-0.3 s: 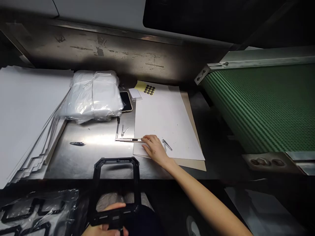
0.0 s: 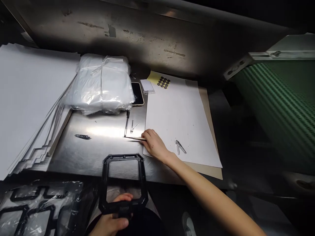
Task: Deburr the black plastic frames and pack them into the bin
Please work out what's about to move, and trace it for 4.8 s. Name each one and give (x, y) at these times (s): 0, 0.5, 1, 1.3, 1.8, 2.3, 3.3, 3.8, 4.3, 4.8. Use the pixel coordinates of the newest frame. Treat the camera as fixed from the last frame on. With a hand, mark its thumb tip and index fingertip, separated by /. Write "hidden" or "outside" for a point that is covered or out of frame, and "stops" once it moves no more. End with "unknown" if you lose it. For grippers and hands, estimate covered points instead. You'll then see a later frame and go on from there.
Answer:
slim utility knife: (143, 139) (136, 157) (135, 156) (136, 156) (136, 157) (136, 157) (145, 160) (135, 156) (135, 157) (143, 142)
left hand: (124, 216)/(127, 199) (114, 187)/(116, 200) (113, 188)/(115, 200) (114, 187)/(115, 200) (115, 187)/(116, 199) (115, 187)/(116, 199) (115, 187)/(117, 199) (115, 186)/(117, 200) (116, 188)/(118, 199) (115, 187)/(118, 197)
right hand: (143, 141)/(141, 138) (137, 158)/(127, 152) (132, 157)/(125, 153) (133, 158)/(126, 153) (134, 157)/(126, 153) (132, 159)/(126, 154) (142, 162)/(136, 160) (136, 157)/(138, 162) (133, 160)/(137, 165) (137, 149)/(134, 145)

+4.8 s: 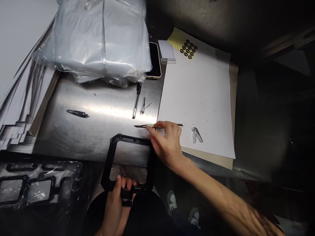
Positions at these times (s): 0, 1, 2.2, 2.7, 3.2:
black plastic frame: (129, 165) (128, 165) hidden hidden outside
right hand: (149, 134)/(145, 129) (122, 140)/(122, 141) (63, 61)/(67, 57) unknown

